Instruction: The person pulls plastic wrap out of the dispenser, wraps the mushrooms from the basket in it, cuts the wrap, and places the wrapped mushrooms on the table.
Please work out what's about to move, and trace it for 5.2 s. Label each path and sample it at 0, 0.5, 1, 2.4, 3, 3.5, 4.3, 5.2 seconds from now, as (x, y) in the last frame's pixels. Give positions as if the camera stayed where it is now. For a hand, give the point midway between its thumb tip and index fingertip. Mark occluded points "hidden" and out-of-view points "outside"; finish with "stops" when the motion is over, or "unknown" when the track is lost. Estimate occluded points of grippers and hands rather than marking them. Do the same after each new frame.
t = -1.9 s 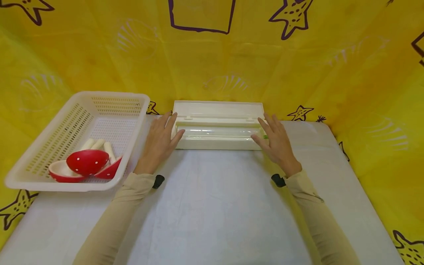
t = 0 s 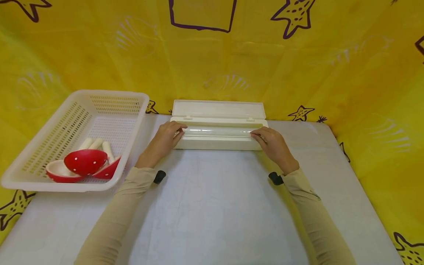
clear plastic wrap: (219, 132) (219, 132) (219, 131) (219, 129) (219, 127) (221, 124) (221, 122) (223, 118)
left hand: (182, 131) (183, 131) (183, 130) (182, 126) (181, 122) (181, 118) (177, 111) (176, 106)
right hand: (250, 136) (251, 134) (252, 133) (254, 130) (255, 127) (258, 124) (264, 116) (272, 112)

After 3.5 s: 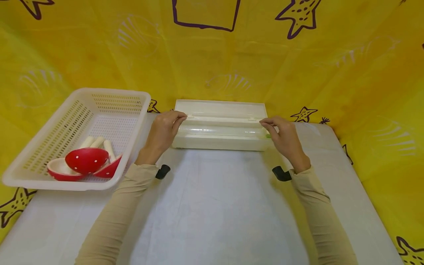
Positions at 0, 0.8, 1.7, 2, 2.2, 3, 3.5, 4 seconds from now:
clear plastic wrap: (223, 124) (223, 122) (225, 119) (226, 119) (226, 118) (227, 126) (228, 135) (227, 147)
left hand: (183, 118) (179, 110) (178, 106) (178, 104) (176, 102) (172, 114) (170, 133) (168, 157)
right hand: (261, 125) (267, 117) (275, 113) (277, 111) (279, 109) (289, 122) (291, 140) (292, 162)

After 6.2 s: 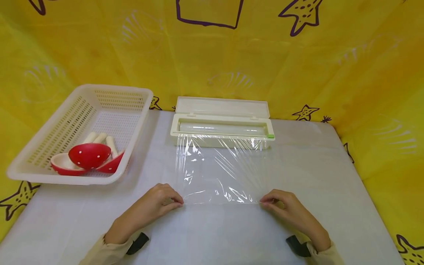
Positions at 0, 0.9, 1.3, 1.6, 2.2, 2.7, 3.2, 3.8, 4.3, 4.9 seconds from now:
red spotted toy mushroom: (113, 161) (113, 161) (113, 161) (113, 161) (113, 161) (113, 161) (112, 159) (112, 153) (111, 146) (131, 142)
left hand: (179, 208) (177, 209) (164, 191) (146, 178) (119, 162) (116, 160) (117, 162) (109, 153) (105, 148) (121, 149)

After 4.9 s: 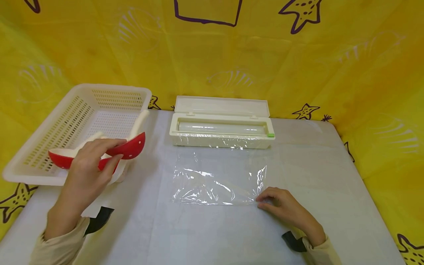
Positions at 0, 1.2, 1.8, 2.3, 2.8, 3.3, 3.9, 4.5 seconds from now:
red spotted toy mushroom: (129, 143) (188, 158) (205, 163) (209, 162) stops
left hand: (119, 150) (171, 166) (191, 172) (197, 169) (194, 166) (198, 165) (202, 162) (185, 183)

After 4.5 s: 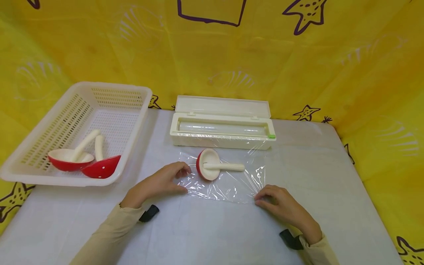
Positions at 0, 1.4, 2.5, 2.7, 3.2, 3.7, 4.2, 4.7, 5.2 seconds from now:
clear plastic wrap: (223, 174) (222, 160) (224, 153) (224, 153) (221, 153) (221, 154) (222, 154) (223, 151) (225, 149)
red spotted toy mushroom: (213, 165) (213, 165) (210, 156) (211, 155) (210, 155) (211, 156) (211, 156) (215, 150) (216, 146)
left hand: (185, 184) (179, 171) (186, 145) (188, 144) (191, 141) (194, 144) (194, 143) (197, 138) (207, 148)
right hand: (255, 204) (263, 176) (256, 146) (254, 145) (234, 153) (228, 165) (231, 162) (238, 159) (239, 158)

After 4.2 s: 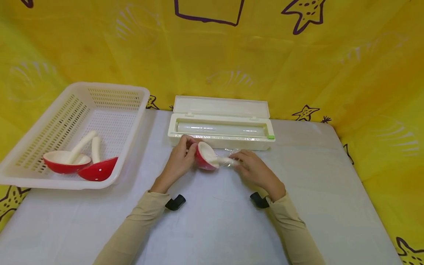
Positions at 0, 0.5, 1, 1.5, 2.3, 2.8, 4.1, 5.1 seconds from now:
clear plastic wrap: (221, 155) (222, 152) (224, 150) (223, 151) (224, 150) (226, 145) (225, 131) (227, 126)
red spotted toy mushroom: (210, 157) (214, 151) (215, 147) (213, 149) (214, 148) (216, 142) (214, 125) (215, 120)
left hand: (193, 144) (195, 139) (206, 149) (203, 149) (205, 150) (207, 144) (208, 127) (207, 122)
right hand: (230, 163) (237, 160) (238, 159) (236, 160) (236, 161) (239, 154) (241, 132) (246, 125)

